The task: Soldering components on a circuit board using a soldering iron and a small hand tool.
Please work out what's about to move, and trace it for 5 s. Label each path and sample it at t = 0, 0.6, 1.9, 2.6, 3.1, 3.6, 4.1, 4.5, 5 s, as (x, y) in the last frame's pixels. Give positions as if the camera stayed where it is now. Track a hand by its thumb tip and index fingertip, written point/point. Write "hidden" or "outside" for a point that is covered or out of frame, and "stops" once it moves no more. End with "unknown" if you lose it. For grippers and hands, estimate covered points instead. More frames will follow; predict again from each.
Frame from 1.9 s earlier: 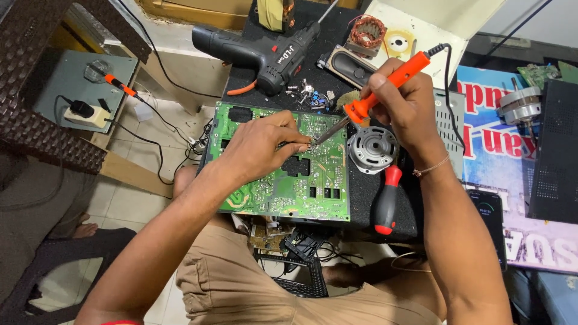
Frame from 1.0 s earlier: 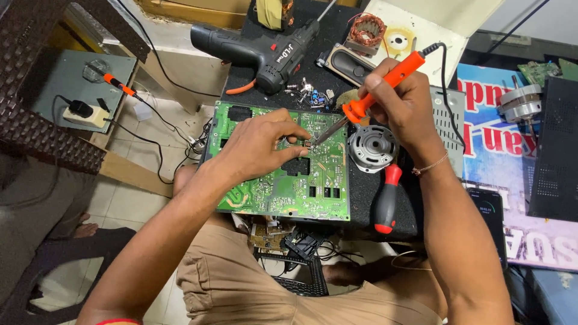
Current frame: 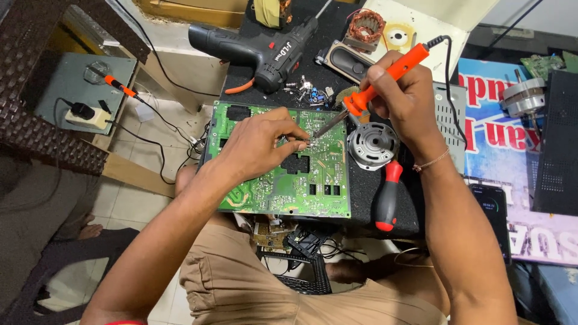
large orange soldering iron: (370, 92) (378, 86) (367, 88) (353, 97) stops
small coil of solder wire: (289, 139) (275, 129) hidden hidden hidden hidden hidden hidden hidden
left hand: (304, 144)/(305, 139) (299, 130)/(307, 127) (276, 129)/(272, 135) (267, 131)/(270, 138) (269, 131)/(270, 137) (272, 132)/(271, 136) (269, 132)/(271, 136) (270, 132)/(271, 137) (274, 133)/(272, 137)
right hand: (371, 68)/(364, 92) (381, 62)/(375, 83) (371, 67)/(365, 85) (352, 79)/(346, 96) (349, 80)/(344, 99) stops

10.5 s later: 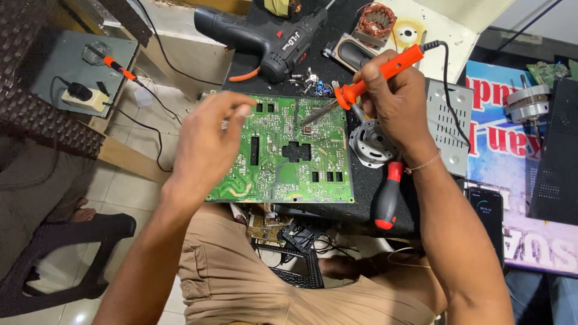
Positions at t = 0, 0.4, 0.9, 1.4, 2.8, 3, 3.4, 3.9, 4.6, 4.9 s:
large orange soldering iron: (362, 88) (359, 88) (356, 90) (357, 88) (370, 86) (370, 87) (374, 88) (383, 86) (402, 81) (402, 79)
large green circuit board: (281, 149) (281, 149) (278, 146) (278, 144) (279, 142) (279, 140) (281, 138) (282, 133) (289, 122) (287, 123)
small coil of solder wire: hidden hidden (193, 171) (188, 171) (186, 168) (187, 166) (188, 163) (185, 157) (183, 142) (182, 142)
left hand: (245, 109)/(253, 104) (219, 136)/(200, 130) (225, 164)/(203, 128) (225, 161)/(201, 120) (223, 157)/(201, 112) (224, 155)/(203, 108) (224, 151)/(205, 102) (225, 145)/(207, 89) (230, 132)/(218, 58) (228, 132)/(215, 58)
right hand: (368, 65)/(357, 83) (368, 64)/(357, 82) (365, 68)/(356, 85) (365, 66)/(355, 82) (381, 60)/(367, 79) (380, 62)/(367, 80) (382, 63)/(370, 82) (396, 60)/(384, 77) (423, 56)/(406, 71) (423, 56)/(406, 68)

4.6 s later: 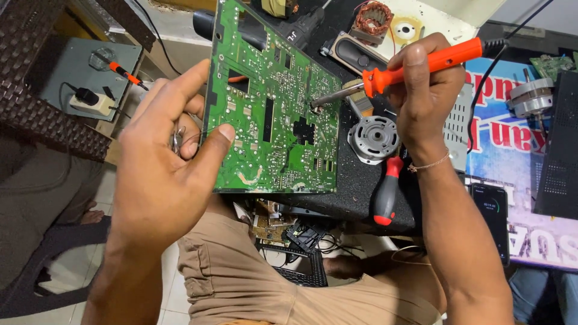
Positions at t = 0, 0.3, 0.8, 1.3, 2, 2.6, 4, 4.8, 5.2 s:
large orange soldering iron: (395, 77) (395, 75) (392, 79) (397, 81) (403, 83) (400, 85) (403, 74) (386, 71) (384, 70)
large green circuit board: (283, 120) (281, 121) (281, 122) (285, 120) (288, 118) (287, 119) (266, 122) (274, 134) (276, 135)
small coil of solder wire: (178, 140) (177, 141) (177, 143) (181, 140) (187, 138) (187, 138) (161, 148) (181, 154) (190, 151)
left hand: (224, 130)/(210, 59) (222, 130)/(208, 59) (219, 132)/(206, 64) (226, 129)/(215, 59) (234, 128)/(219, 53) (233, 127)/(217, 53) (202, 133)/(180, 81) (212, 145)/(200, 114) (221, 136)/(220, 139)
right hand: (414, 51)/(399, 67) (414, 51)/(399, 64) (410, 56)/(394, 70) (416, 55)/(399, 69) (421, 58)/(408, 72) (420, 60)/(404, 75) (427, 51)/(410, 64) (405, 47)/(398, 62) (405, 47)/(398, 61)

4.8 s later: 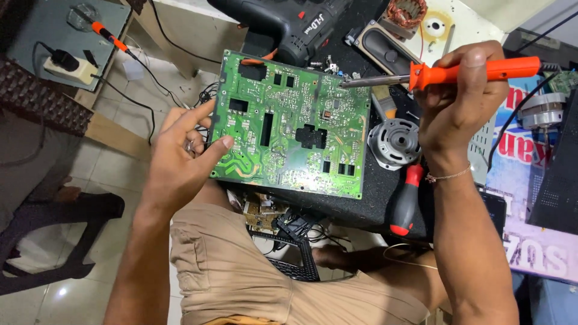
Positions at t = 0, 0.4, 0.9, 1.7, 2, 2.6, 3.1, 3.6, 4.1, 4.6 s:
small coil of solder wire: (191, 146) (204, 145) hidden hidden hidden hidden (304, 122) (294, 125) (293, 121) (304, 102)
left hand: (227, 138)/(213, 100) (242, 131)/(239, 134) (301, 124)/(309, 116) (303, 130)/(317, 111) (303, 129)/(314, 112) (315, 129)/(324, 104) (324, 122)/(330, 107) (306, 119)/(309, 111) (312, 126)/(314, 115) (322, 107)/(326, 98)

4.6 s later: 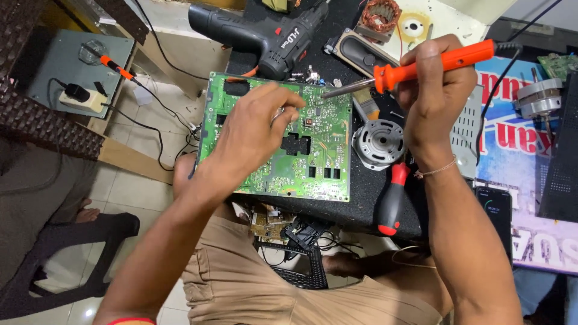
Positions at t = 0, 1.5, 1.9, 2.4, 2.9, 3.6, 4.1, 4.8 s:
large orange soldering iron: (406, 73) (384, 80) (382, 81) stops
small coil of solder wire: (280, 112) (286, 100) stops
left hand: (298, 115)/(301, 106) (305, 112)/(311, 110) (306, 112)/(311, 110) (305, 113)/(312, 110) (304, 112)/(311, 111) (306, 111)/(311, 111) (306, 113)/(311, 110) (308, 108)/(314, 109)
right hand: (429, 44)/(410, 64) (394, 49)/(380, 77) (391, 52)/(381, 82) (389, 53)/(378, 79) (390, 52)/(376, 77) (387, 54)/(379, 79) (392, 50)/(379, 75) (386, 53)/(376, 78)

